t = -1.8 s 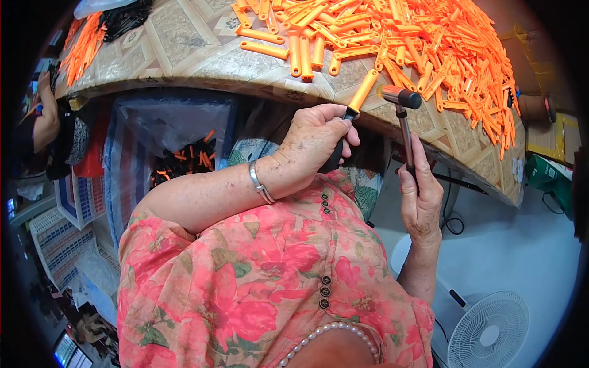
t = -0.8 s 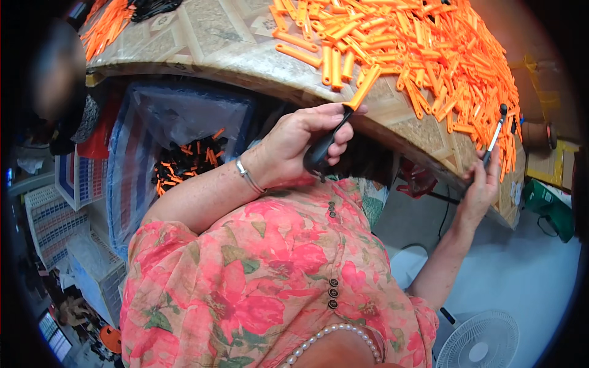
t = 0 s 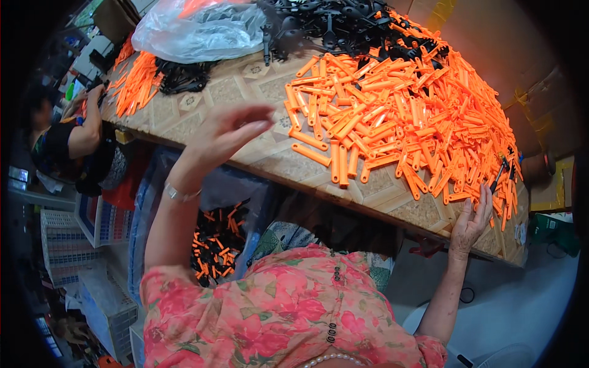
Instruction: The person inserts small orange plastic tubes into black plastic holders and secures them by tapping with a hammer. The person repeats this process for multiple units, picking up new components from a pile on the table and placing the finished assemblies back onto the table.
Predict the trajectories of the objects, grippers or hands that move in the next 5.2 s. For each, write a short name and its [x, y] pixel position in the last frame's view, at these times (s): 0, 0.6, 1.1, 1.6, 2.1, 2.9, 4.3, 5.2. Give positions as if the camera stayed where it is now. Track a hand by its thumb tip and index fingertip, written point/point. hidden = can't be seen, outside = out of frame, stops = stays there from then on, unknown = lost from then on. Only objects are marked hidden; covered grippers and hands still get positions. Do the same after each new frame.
black pasta server head: hidden hidden [362, 74] [400, 225] [374, 213] [349, 238] [334, 210] [333, 153]
left hand: [264, 125]/[272, 109] [346, 50]/[351, 44] [326, 71]/[332, 62] [375, 233]/[382, 222] [374, 225]/[380, 214] [360, 235]/[369, 232] [342, 205]/[351, 186] [350, 145]/[357, 139]
right hand: [471, 199]/[483, 185] [467, 205]/[474, 191] [468, 203]/[473, 189] [417, 221]/[416, 199] [397, 209]/[400, 189] [375, 218]/[375, 210] [348, 101]/[347, 97] [415, 192]/[411, 179]

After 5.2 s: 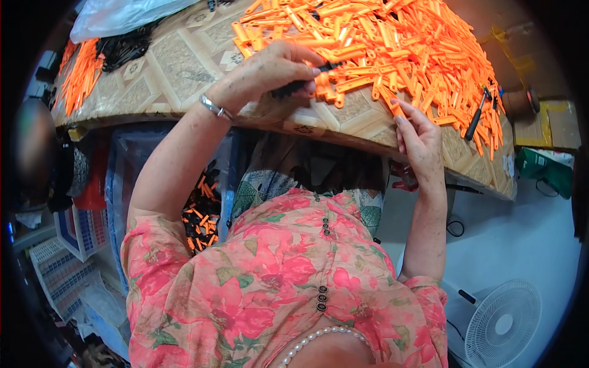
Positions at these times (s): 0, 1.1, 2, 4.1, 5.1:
black pasta server head: [299, 83] [346, 155] [347, 180] hidden [331, 179]
orange plastic handle half: [394, 105] [406, 145] [392, 170] [377, 186] [360, 132]
left hand: [318, 70]/[324, 65] [363, 150]/[373, 149] [365, 174]/[364, 182] [348, 189]/[343, 180] [348, 163]/[359, 151]
right hand: [398, 117]/[391, 104] [403, 150]/[400, 136] [390, 176]/[386, 163] [368, 187]/[371, 184] [462, 128]/[466, 122]

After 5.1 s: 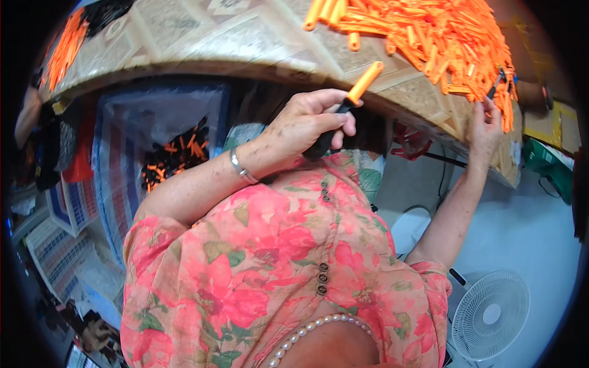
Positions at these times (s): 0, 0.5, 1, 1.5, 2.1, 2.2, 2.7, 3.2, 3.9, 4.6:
small hammer with black grip: [494, 87] [495, 84] [463, 100] [394, 115] [395, 110] [408, 111] [381, 116] [406, 117] [397, 105] [481, 85]
black pasta server head: [329, 134] [333, 131] [339, 132] [336, 129] [334, 125] [334, 127] [334, 126] [335, 126] [333, 124] [365, 125]
orange plastic handle half: [364, 83] [357, 73] [356, 73] [353, 67] [352, 63] [351, 63] [350, 61] [350, 60] [349, 61] [407, 126]
left hand: [348, 117]/[362, 105] [350, 110]/[358, 95] [353, 110]/[360, 98] [350, 106]/[358, 98] [347, 103]/[356, 97] [346, 104]/[355, 98] [348, 101]/[357, 98] [347, 101]/[356, 98] [346, 99]/[355, 97] [372, 139]/[354, 119]
right hand: [473, 99]/[478, 94] [480, 94]/[491, 91] [440, 136]/[450, 110] [405, 158]/[404, 127] [405, 157]/[406, 124] [406, 158]/[405, 125] [398, 161]/[394, 131] [408, 163]/[411, 133] [407, 151]/[410, 121] [409, 136]/[437, 92]

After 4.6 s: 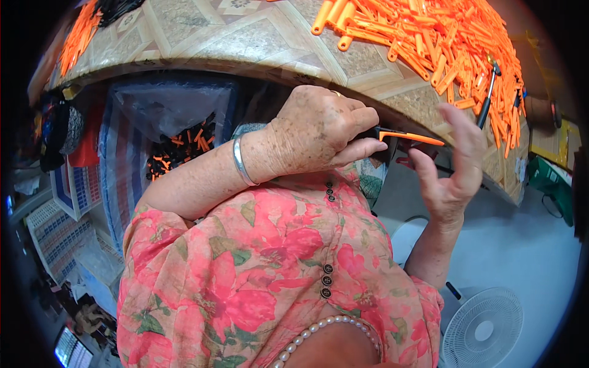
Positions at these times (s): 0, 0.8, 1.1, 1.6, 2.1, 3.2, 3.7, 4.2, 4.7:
small hammer with black grip: [489, 95] [489, 95] [489, 95] [489, 95] [489, 95] [489, 95] [413, 136] [399, 131] [398, 131]
black pasta server head: [368, 133] [369, 157] [335, 159] [340, 137] [379, 138] [340, 139] [347, 131] [352, 131] [352, 136]
orange plastic handle half: [410, 137] [403, 156] [397, 134] [379, 84] [407, 138] [378, 85] [373, 75] [370, 71] [368, 69]
left hand: [374, 147]/[358, 127] [375, 168]/[368, 175] [371, 149]/[366, 160] [362, 114]/[368, 120] [377, 145]/[381, 130] [362, 115]/[372, 123] [364, 103]/[371, 116] [367, 104]/[373, 115] [367, 102]/[375, 111]
right hand: [411, 147]/[443, 106] [391, 155]/[388, 151] [403, 131]/[404, 116] [484, 114]/[497, 104] [407, 144]/[411, 130] [479, 110]/[495, 107] [417, 162]/[422, 136] [402, 156]/[406, 124] [404, 158]/[409, 129]

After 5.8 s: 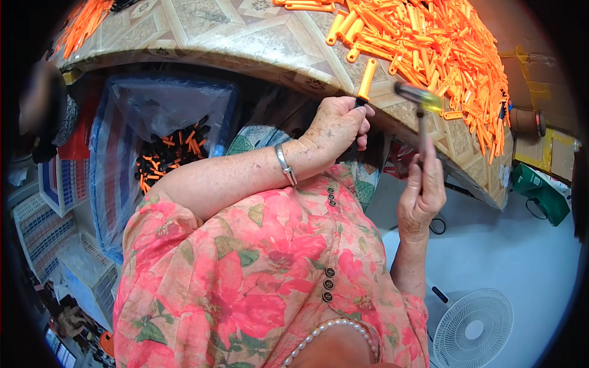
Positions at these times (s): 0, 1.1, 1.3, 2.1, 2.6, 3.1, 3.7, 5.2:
small hammer with black grip: [422, 134] [421, 134] [395, 138] [465, 101] stops
black pasta server head: [353, 140] [352, 138] [351, 140] [363, 110] [367, 87] [371, 66] [339, 72] [327, 58]
orange plastic handle half: [367, 79] [367, 79] [364, 79] [398, 81] [396, 127] [422, 119] [397, 121] [375, 92]
left hand: [367, 108]/[375, 116] [366, 108]/[374, 117] [365, 109]/[373, 117] [385, 118]/[387, 121] [367, 138]/[359, 116] [381, 121]/[381, 125] [376, 94]/[385, 97] [353, 74]/[364, 73]
right hand: [412, 163]/[426, 136] [410, 161]/[421, 134] [397, 160]/[401, 133] [463, 120]/[477, 105] [392, 129]/[395, 121] [413, 115]/[415, 111] [389, 127]/[386, 128] [389, 38]/[392, 31]

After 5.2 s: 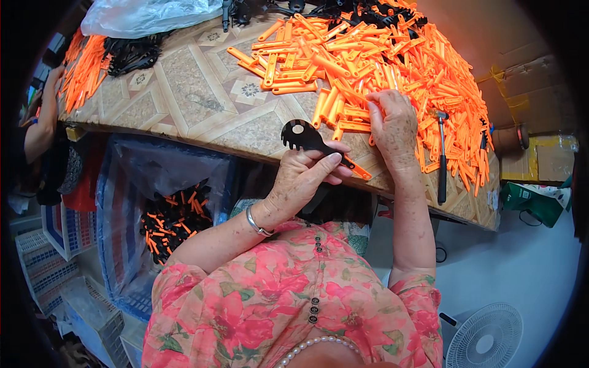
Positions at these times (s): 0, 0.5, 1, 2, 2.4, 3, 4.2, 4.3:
small hammer with black grip: [443, 155] [443, 155] [443, 155] [443, 155] [443, 155] [443, 155] [451, 146] [420, 173]
black pasta server head: [313, 142] [314, 141] [311, 135] [318, 145] [315, 153] [320, 188] [335, 207] [336, 207]
orange plastic handle half: [357, 168] [357, 170] [362, 161] [364, 174] [369, 186] [381, 204] [360, 162] [360, 161]
orange plastic handle half: hidden hidden [384, 120] [363, 171] [369, 183] [378, 198] [361, 161] [360, 161]
left hand: [337, 155]/[347, 150] [337, 156]/[348, 151] [333, 146]/[344, 141] [345, 162]/[353, 155] [351, 178]/[355, 163] [366, 199]/[377, 159] [346, 193]/[356, 188] [346, 192]/[357, 188]
right hand: [369, 104]/[371, 96] [367, 83]/[364, 68] [382, 136]/[384, 115] [364, 180]/[365, 161] [359, 188]/[366, 165] [370, 204]/[381, 195] [442, 164]/[448, 147] [415, 194]/[417, 169]

